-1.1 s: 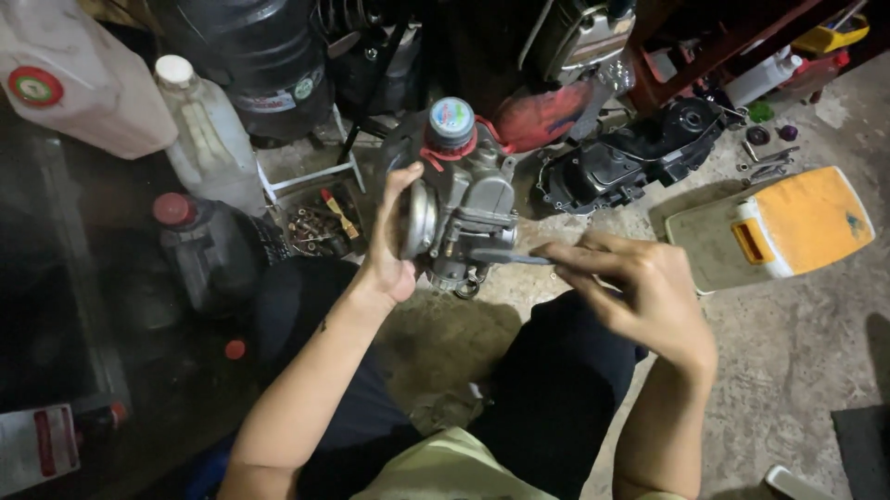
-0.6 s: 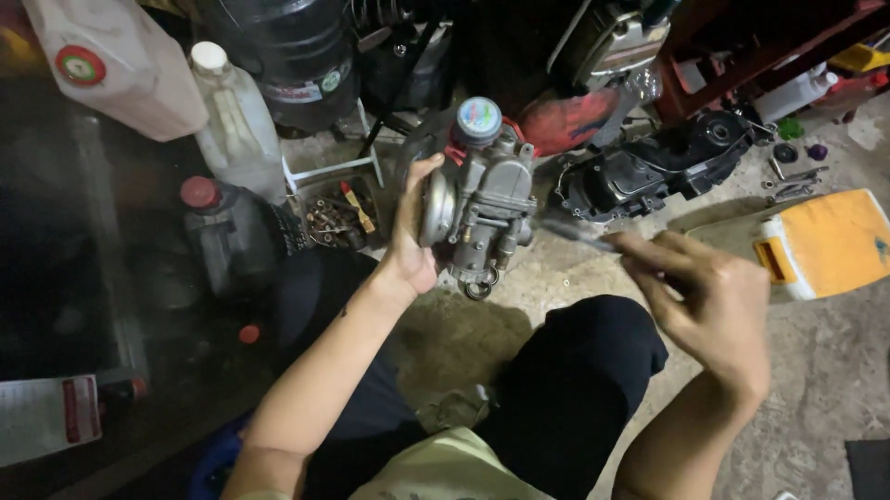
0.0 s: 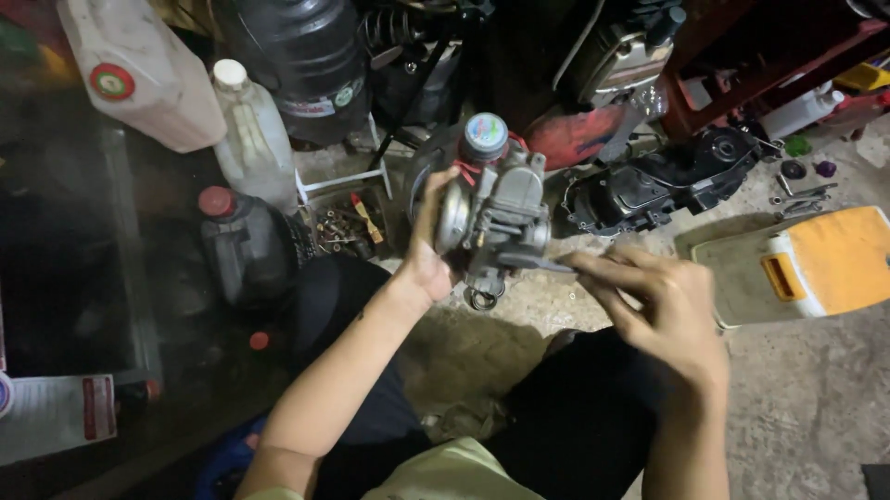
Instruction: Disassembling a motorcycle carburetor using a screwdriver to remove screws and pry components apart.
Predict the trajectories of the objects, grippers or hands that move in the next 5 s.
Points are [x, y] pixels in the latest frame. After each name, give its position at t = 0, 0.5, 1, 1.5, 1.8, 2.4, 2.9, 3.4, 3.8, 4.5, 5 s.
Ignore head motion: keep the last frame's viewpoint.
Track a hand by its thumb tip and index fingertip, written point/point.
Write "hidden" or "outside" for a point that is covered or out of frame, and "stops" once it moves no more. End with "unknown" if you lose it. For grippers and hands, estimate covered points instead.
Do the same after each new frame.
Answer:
silver metal carburetor: [495, 222] [495, 218] [490, 211] [487, 211] [496, 213] [496, 209] [504, 216] [509, 260] [512, 272] [463, 284] [449, 323]
dark gray toothbrush: [563, 267] [572, 249] [563, 247] [557, 270] [567, 213] [536, 239] [571, 232] [596, 243] [572, 265] [625, 211] [618, 288]
left hand: [444, 173]/[488, 170] [459, 150]/[491, 177] [455, 151]/[483, 173] [442, 156]/[467, 173] [452, 162]/[477, 175] [446, 176]/[470, 171] [454, 181]/[467, 162] [496, 205]/[512, 203] [514, 219]/[506, 248] [478, 240]/[478, 260] [482, 314]/[447, 299]
right hand: [606, 278]/[585, 257] [589, 272]/[577, 252] [574, 271]/[563, 258] [571, 283]/[558, 275] [587, 236]/[577, 216] [583, 252]/[559, 230] [590, 236]/[578, 217] [628, 246]/[604, 233] [609, 259]/[574, 250] [646, 218]/[625, 209] [627, 291]/[620, 289]

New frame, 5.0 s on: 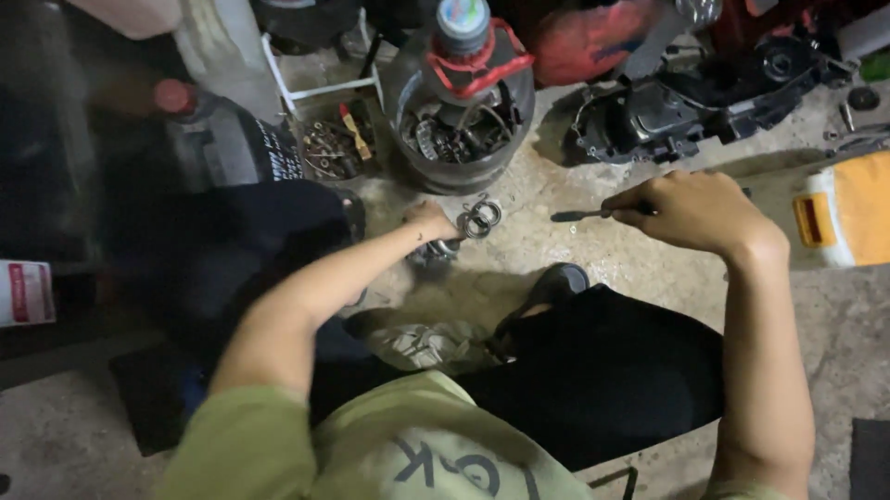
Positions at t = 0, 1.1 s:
silver metal carburetor: [435, 247] [456, 219]
dark gray toothbrush: [605, 212] [642, 233]
right hand: [613, 216]/[609, 215] [650, 232]/[639, 232]

